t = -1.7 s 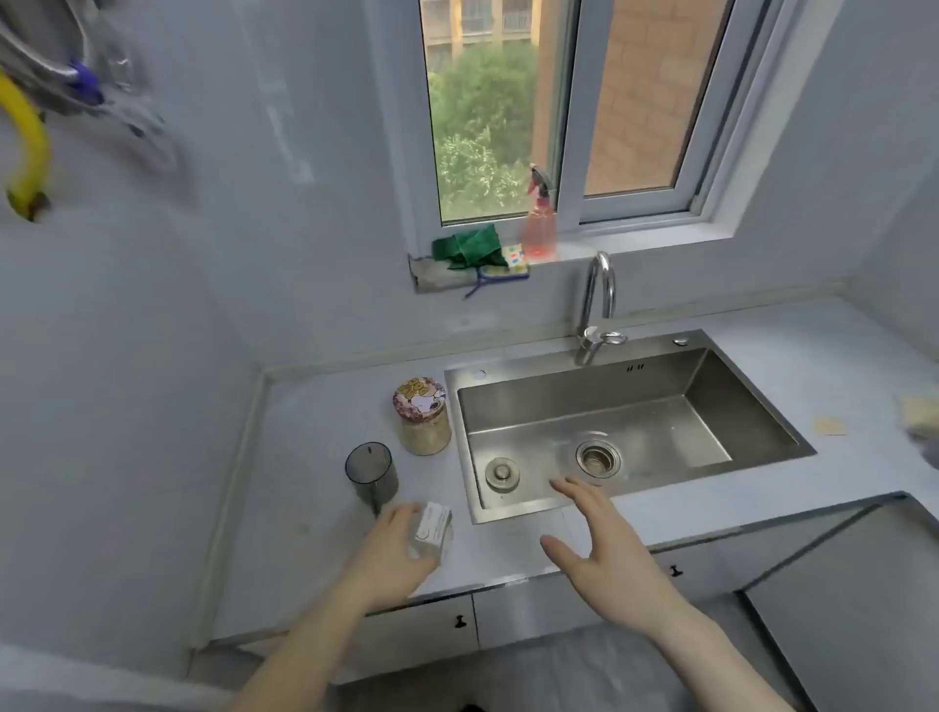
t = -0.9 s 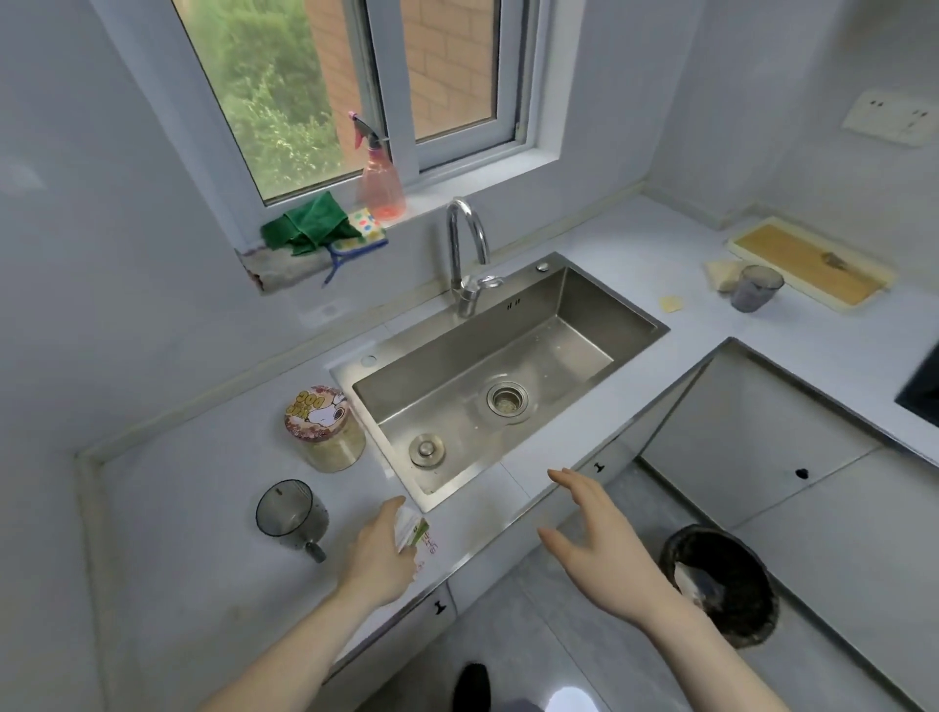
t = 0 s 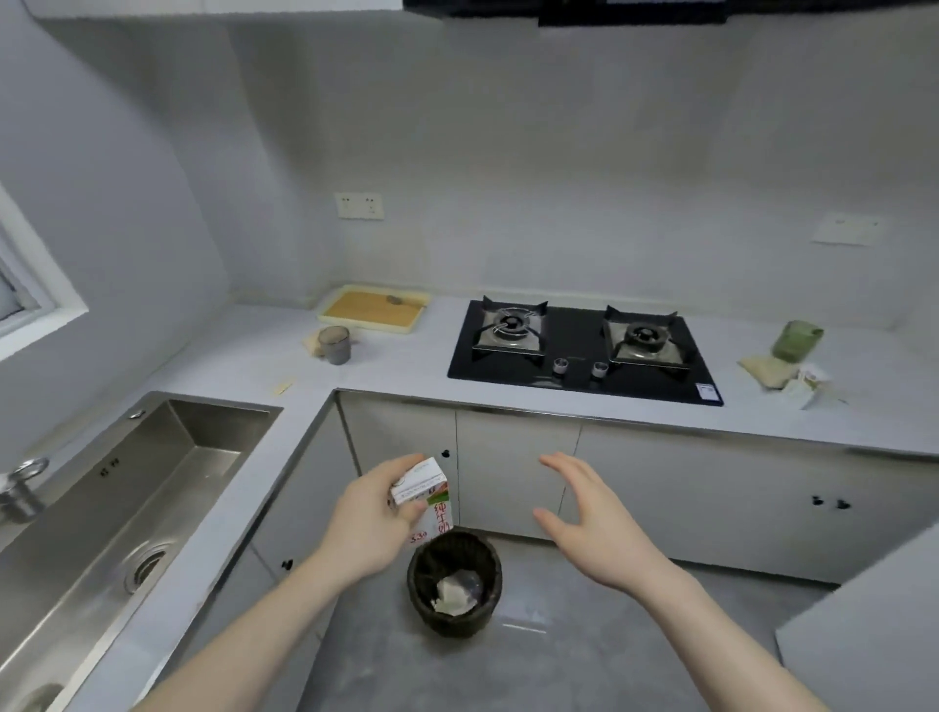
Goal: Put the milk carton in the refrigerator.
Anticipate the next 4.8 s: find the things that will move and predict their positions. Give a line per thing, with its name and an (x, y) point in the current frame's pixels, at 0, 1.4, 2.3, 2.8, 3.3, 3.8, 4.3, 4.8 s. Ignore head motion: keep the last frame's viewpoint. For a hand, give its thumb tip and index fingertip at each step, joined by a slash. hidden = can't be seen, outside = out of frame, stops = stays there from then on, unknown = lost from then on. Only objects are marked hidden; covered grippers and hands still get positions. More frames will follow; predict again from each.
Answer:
white milk carton with red lettering: (425, 501) (752, 384) (799, 390) stops
upper refrigerator door: (877, 624) (877, 624) (877, 624) (877, 624) (877, 624) (877, 624) outside outside
left hand: (418, 501)/(424, 457) (761, 385)/(764, 367) (795, 385)/(806, 378) (796, 379)/(828, 367) (812, 386)/(822, 365) (820, 388)/(838, 365) (872, 346)/(894, 333) (868, 344)/(890, 333)
right hand: (537, 508)/(540, 456) (868, 409)/(871, 385) (880, 393)/(892, 385) (908, 385)/(925, 376) (933, 379)/outside outside outside outside

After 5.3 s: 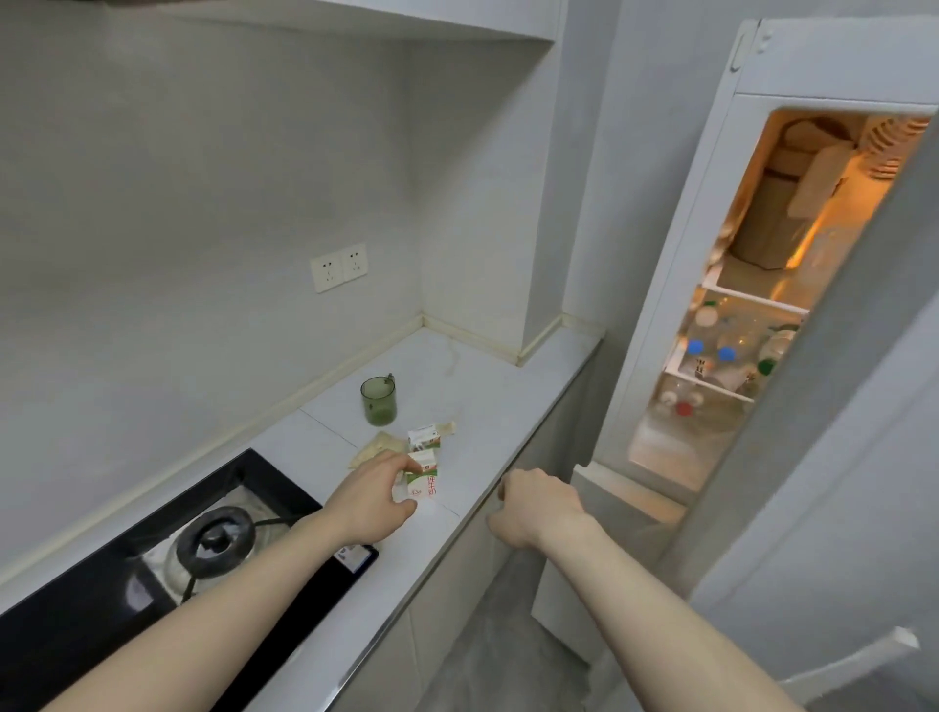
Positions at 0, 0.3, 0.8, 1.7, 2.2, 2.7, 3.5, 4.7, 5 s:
white milk carton with red lettering: (421, 477) (421, 477) (421, 469) (420, 471) (430, 463) (543, 412) (723, 330) (799, 262) (796, 266)
white and green milk carton: (424, 442) (424, 442) (424, 442) (426, 436) (464, 433) (599, 403) (787, 287) (824, 264) (822, 263)
upper refrigerator door: (836, 492) (812, 592) outside stops
left hand: (413, 500)/(419, 467) (408, 481)/(409, 453) (412, 470)/(411, 447) (413, 466)/(414, 453) (426, 459)/(425, 449) (533, 406)/(540, 389) (713, 322)/(722, 301) (794, 247)/(788, 230) (789, 260)/(782, 233)
right hand: (503, 513)/(506, 502) (498, 487)/(508, 481) (485, 452)/(487, 435) (434, 437)/(435, 418) (469, 433)/(473, 429) (607, 410)/(612, 393) (814, 279)/(826, 263) (819, 277)/(829, 275) (816, 283)/(829, 278)

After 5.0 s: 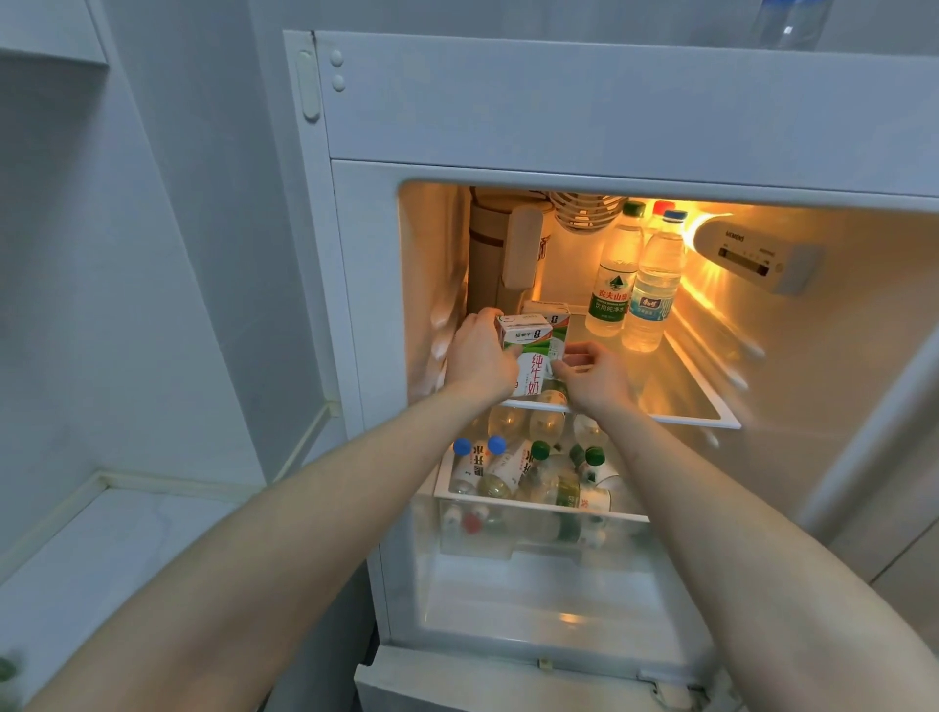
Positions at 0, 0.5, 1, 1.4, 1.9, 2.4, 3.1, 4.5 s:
white and green milk carton: (552, 338) (526, 303) (526, 303) (526, 303) (526, 303) (526, 303) hidden hidden
upper refrigerator door: (913, 587) (913, 587) (913, 587) (913, 587) (913, 587) (913, 587) outside outside
left hand: (516, 349)/(500, 316) (524, 370)/(502, 340) (509, 378)/(508, 352) (499, 437)/(497, 360) outside outside unknown
right hand: (553, 359)/(564, 352) (556, 366)/(544, 354) (550, 365)/(544, 353) (563, 398)/(562, 369) outside/(483, 666) outside outside outside

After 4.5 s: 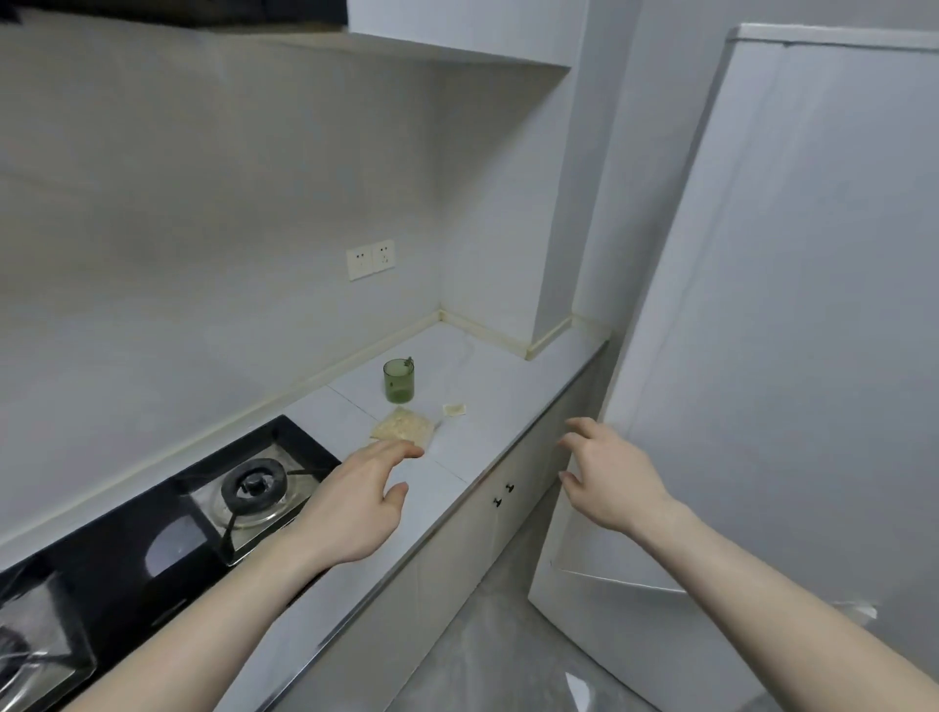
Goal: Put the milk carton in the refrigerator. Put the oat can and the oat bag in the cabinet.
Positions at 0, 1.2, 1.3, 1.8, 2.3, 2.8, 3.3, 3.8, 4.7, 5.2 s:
upper refrigerator door: (785, 338) (732, 274) (732, 274) (681, 313) (681, 313) hidden hidden hidden hidden hidden
clear plastic bag of oats: (405, 429) (405, 429) (405, 429) (405, 429) (405, 429) (405, 429) (404, 430) (379, 481) outside outside
left hand: (399, 479)/(420, 445) (484, 416)/(482, 392) (487, 417)/(485, 393) (451, 452)/(450, 428) (378, 492)/(374, 465) (367, 487)/(357, 467) (374, 515)/(355, 499) (307, 592)/(280, 574) outside unknown
right hand: (563, 473)/(560, 446) (615, 388)/(605, 358) (615, 389)/(605, 361) (552, 439)/(538, 416) (473, 451)/(463, 430) (445, 426)/(432, 412) (430, 425)/(428, 424) (370, 431)/(373, 431) outside outside

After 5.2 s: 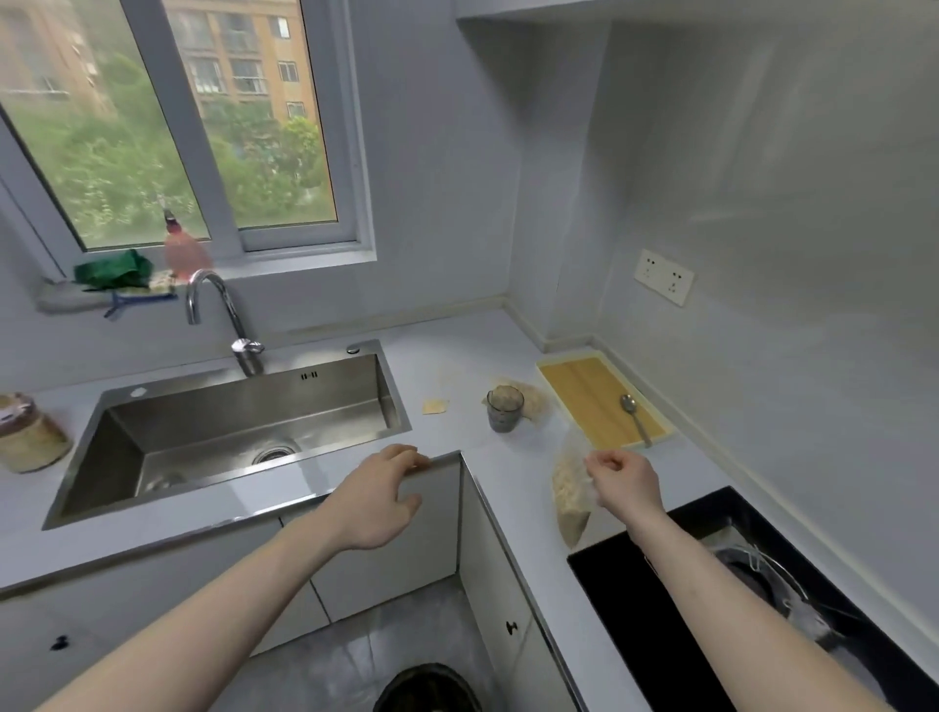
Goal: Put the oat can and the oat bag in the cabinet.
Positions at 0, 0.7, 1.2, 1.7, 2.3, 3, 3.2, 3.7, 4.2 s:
clear plastic bag of oats: (572, 492) (561, 436) (556, 430) (534, 413) (541, 429) stops
oat can with patterned lid: (25, 433) (25, 433) (25, 433) (25, 433) (25, 433) (25, 433) (25, 432) (40, 440) (165, 412)
left hand: (413, 496)/(426, 462) (399, 431)/(416, 420) (407, 453)/(428, 422) (396, 453)/(417, 426) (225, 495)/(237, 459) outside outside (24, 419)/(13, 394) (124, 404)/(146, 362)
right hand: (588, 456)/(585, 459) (569, 398)/(564, 402) (550, 394)/(549, 399) (518, 393)/(520, 389) (299, 450)/(305, 421) (95, 429)/(111, 397) (88, 423)/(109, 393) (122, 424)/(145, 398) (198, 423)/(223, 396)

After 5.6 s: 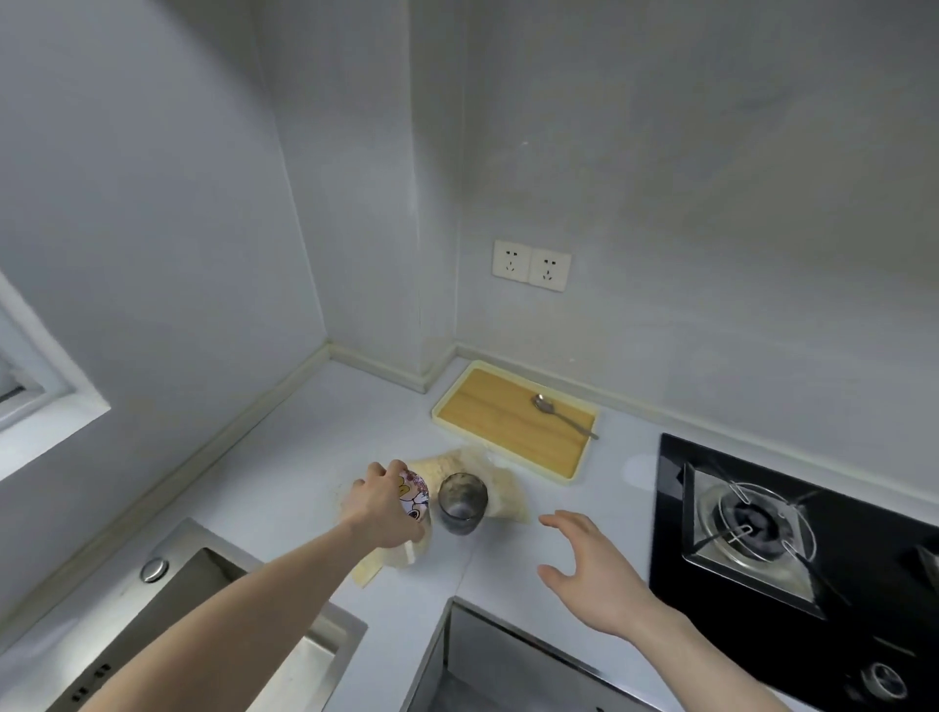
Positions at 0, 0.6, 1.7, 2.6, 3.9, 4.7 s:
oat can with patterned lid: (405, 518) (398, 499) hidden hidden hidden hidden
left hand: (423, 529)/(404, 471) (413, 510)/(399, 450) outside outside unknown
right hand: (542, 563)/(541, 516) (534, 541)/(535, 498) outside outside outside unknown

